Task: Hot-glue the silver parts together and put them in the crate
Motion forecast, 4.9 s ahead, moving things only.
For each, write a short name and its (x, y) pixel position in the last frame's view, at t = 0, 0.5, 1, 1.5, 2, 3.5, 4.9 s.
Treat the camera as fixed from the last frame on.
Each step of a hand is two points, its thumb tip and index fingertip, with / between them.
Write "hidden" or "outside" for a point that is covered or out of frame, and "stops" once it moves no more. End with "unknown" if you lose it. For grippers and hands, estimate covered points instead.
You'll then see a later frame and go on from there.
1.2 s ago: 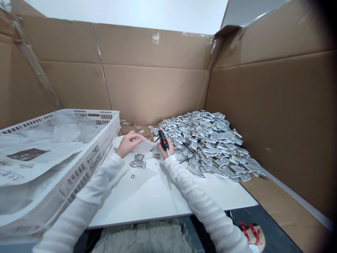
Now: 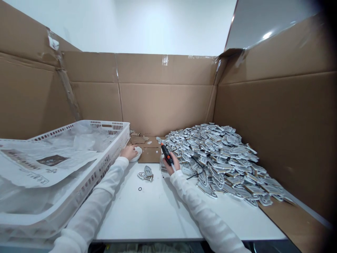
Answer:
black hot glue gun: (167, 155) (165, 154) (167, 154) (169, 153) (166, 155) (162, 157) (160, 161)
flat silver part: (148, 171) (148, 171) (148, 171) (148, 171) (150, 170) (156, 164) (147, 156)
small clear plastic piece: hidden (145, 151) (157, 159) (145, 151) hidden hidden hidden
left hand: (136, 151)/(138, 148) (146, 153)/(144, 155) (160, 161)/(158, 162) (144, 149)/(146, 151) (153, 169)/(146, 170) (156, 162)/(158, 158) (149, 158)/(147, 155)
right hand: (164, 158)/(166, 158) (160, 158)/(161, 157) (160, 156)/(163, 162) (163, 155)/(165, 158) (160, 158)/(163, 160) (156, 162)/(160, 161) (156, 162)/(159, 167)

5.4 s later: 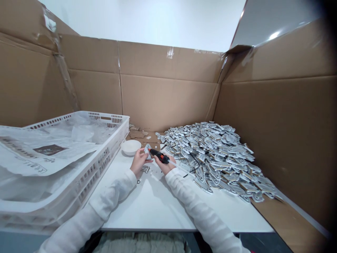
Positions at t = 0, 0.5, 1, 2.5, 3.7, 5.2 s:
black hot glue gun: (160, 156) (165, 152) hidden (164, 153) hidden (169, 149)
flat silver part: (147, 150) (143, 145) (145, 152) (148, 152) (209, 123) hidden
left hand: (148, 153)/(147, 149) (144, 147)/(142, 147) (148, 149)/(149, 148) (149, 150)/(150, 150) (207, 122)/(207, 123) (159, 152)/(158, 155)
right hand: (155, 156)/(158, 161) (161, 151)/(163, 157) unknown

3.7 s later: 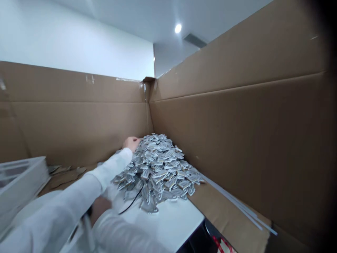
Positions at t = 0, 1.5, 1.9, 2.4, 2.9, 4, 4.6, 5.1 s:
black hot glue gun: hidden (104, 186) (103, 188) (101, 189) (88, 203) (93, 200) (96, 196) (92, 198)
flat silver part: hidden (84, 195) (82, 196) (81, 196) (69, 200) (71, 201) (66, 198) (67, 208)
left hand: (140, 140)/(140, 141) (84, 199)/(86, 203) (82, 201)/(82, 208) (82, 199)/(79, 203) (72, 199)/(69, 200) (76, 198)/(74, 199) (68, 201)/(64, 202) (70, 198)/(75, 200)
right hand: (83, 206)/(88, 201) (91, 197)/(96, 195) (89, 198)/(95, 195) (86, 198)/(93, 195) (78, 208)/(86, 212) (84, 204)/(87, 205) (88, 199)/(92, 203) (84, 201)/(90, 206)

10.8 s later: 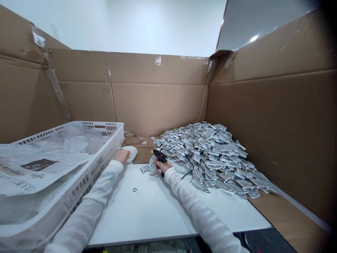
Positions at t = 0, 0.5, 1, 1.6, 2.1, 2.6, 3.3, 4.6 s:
black hot glue gun: hidden (160, 157) (162, 159) (163, 158) (163, 157) (164, 152) (158, 158) (166, 153)
flat silver part: hidden (152, 165) (152, 165) (155, 165) (154, 164) (149, 156) (145, 152) (146, 150)

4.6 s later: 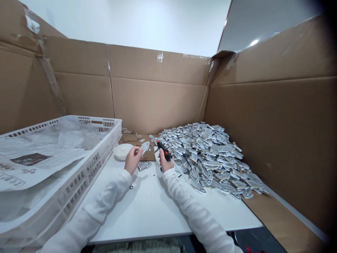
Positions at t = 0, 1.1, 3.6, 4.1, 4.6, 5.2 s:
black hot glue gun: (164, 151) (156, 157) (152, 154) (145, 163) (156, 153) (160, 151)
flat silver part: (144, 165) (144, 165) (144, 165) (141, 168) (148, 159) (149, 154)
small clear plastic piece: hidden hidden hidden hidden (138, 148) (148, 159)
left hand: (142, 149)/(141, 151) (145, 150)/(144, 149) (164, 127)/(164, 126) (125, 153)/(125, 154) (136, 150)/(135, 152) (148, 154)/(145, 159)
right hand: (161, 149)/(159, 156) (152, 156)/(153, 162) (152, 162)/(153, 156) (146, 171)/(146, 164) (152, 157)/(153, 157) (151, 154)/(154, 154)

